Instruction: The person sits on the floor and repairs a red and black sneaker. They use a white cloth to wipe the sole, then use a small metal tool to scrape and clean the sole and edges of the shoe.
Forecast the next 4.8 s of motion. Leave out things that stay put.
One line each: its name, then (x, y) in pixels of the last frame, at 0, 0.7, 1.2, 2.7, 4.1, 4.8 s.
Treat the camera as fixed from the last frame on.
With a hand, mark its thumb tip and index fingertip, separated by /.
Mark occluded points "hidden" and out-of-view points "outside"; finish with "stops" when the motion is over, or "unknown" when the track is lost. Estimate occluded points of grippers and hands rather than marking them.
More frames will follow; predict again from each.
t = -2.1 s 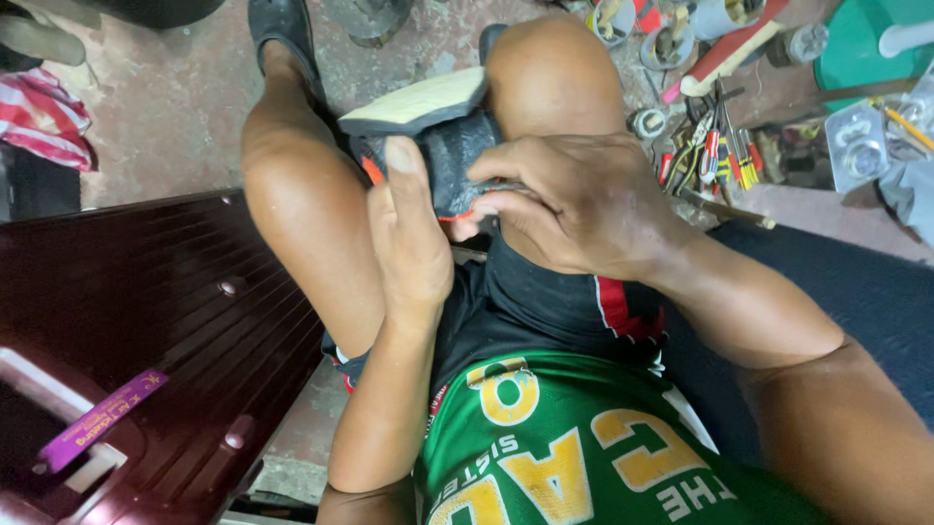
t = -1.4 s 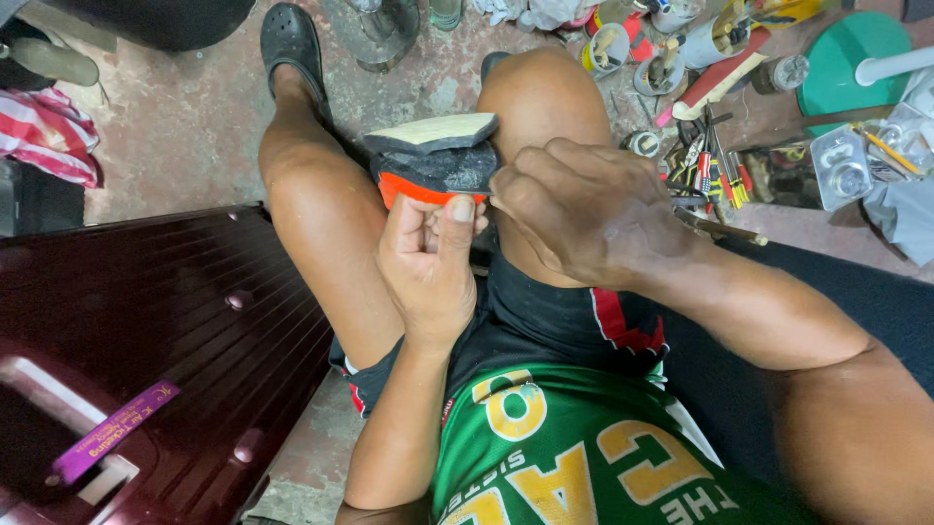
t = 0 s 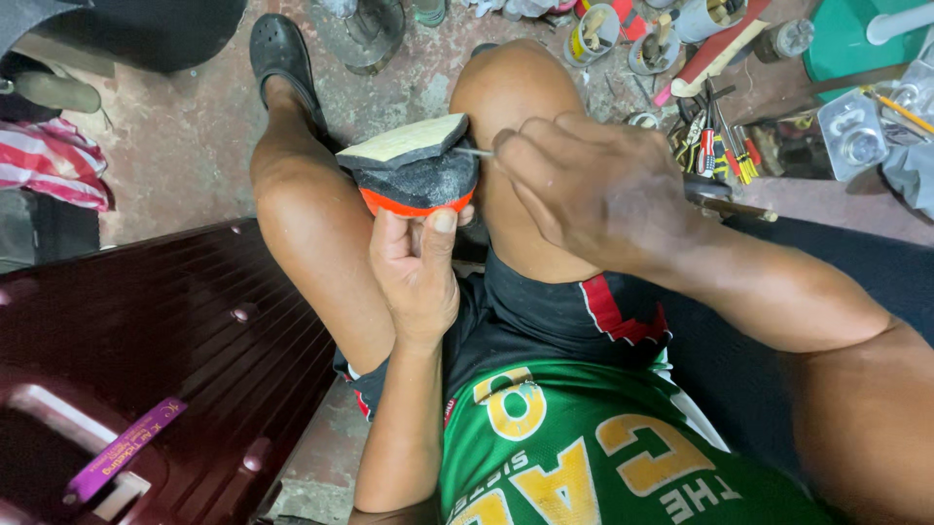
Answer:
red and black sneaker: (412, 166) (405, 167) (415, 177) (418, 155) (418, 154) (425, 139)
small metal scraping tool: (485, 153) (485, 178) (491, 171) (473, 190) (473, 191) (496, 164)
left hand: (445, 211)/(442, 186) (437, 204)/(440, 187) (453, 213)/(408, 191) (462, 192)/(442, 165) (463, 188)/(442, 161) (487, 182)/(467, 155)
right hand: (510, 189)/(509, 163) (458, 202)/(455, 159) (459, 197)/(457, 160) (501, 202)/(500, 186) (500, 199)/(495, 175) (519, 198)/(515, 182)

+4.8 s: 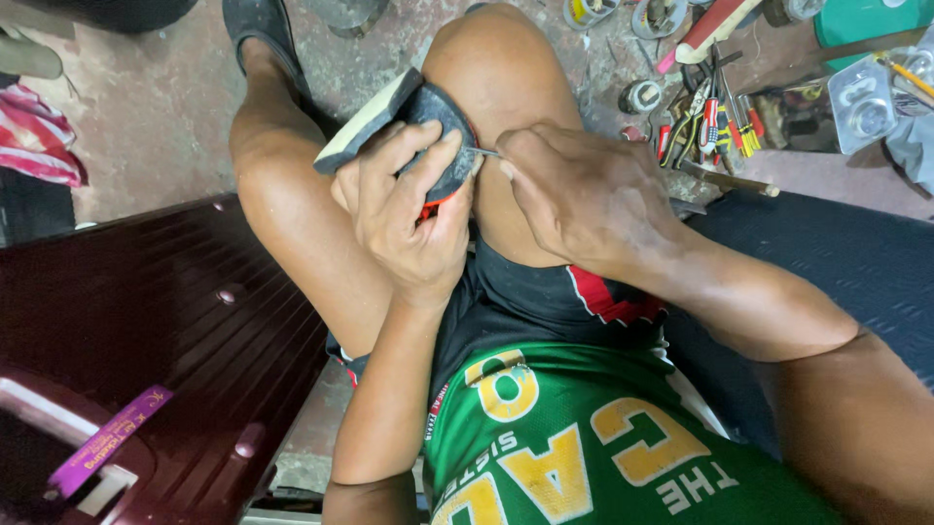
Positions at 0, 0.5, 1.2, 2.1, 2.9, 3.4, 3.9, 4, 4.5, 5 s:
red and black sneaker: (409, 125) (402, 162) (370, 173) (365, 173) (357, 174) (354, 173) (354, 174) (355, 173) (353, 175) (359, 180)
small metal scraping tool: (486, 152) (483, 146) (431, 144) (443, 170) (410, 165) (409, 159) (410, 165) (410, 165) (407, 160) (413, 167)
left hand: (476, 171)/(454, 142) (436, 199)/(386, 154) (380, 230)/(349, 205) (426, 192)/(392, 160) (409, 195)/(391, 157) (412, 193)/(387, 162) (414, 195)/(389, 163) (415, 194)/(390, 163) (419, 198)/(391, 166) (426, 206)/(395, 164)
right hand: (511, 188)/(506, 171) (462, 173)/(475, 141) (415, 169)/(437, 145) (455, 180)/(475, 167) (420, 191)/(441, 178) (425, 181)/(447, 168) (430, 192)/(452, 179) (431, 193)/(451, 181) (429, 194)/(450, 181) (428, 183)/(447, 170)

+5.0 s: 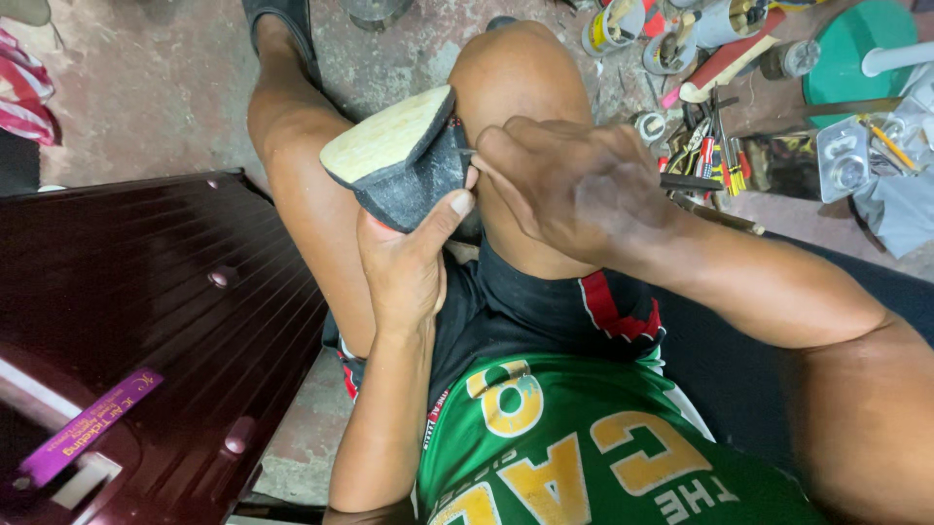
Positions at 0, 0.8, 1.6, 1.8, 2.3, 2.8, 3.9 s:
red and black sneaker: (401, 157) (403, 153) (397, 151) (403, 156) (419, 180) (386, 159) (389, 165)
small metal scraping tool: (468, 152) (469, 169) (472, 141) (475, 168) (531, 166) (489, 146) (471, 139)
left hand: (469, 194)/(440, 147) (468, 195)/(438, 148) (464, 194)/(438, 147) (466, 194)/(437, 145) (496, 237)/(466, 173) (448, 185)/(434, 158) (446, 194)/(433, 173)
right hand: (482, 170)/(505, 159) (479, 185)/(501, 175) (483, 170)/(507, 166) (492, 176)/(504, 169) (490, 196)/(517, 189) (513, 156)/(517, 145) (497, 159)/(514, 150)

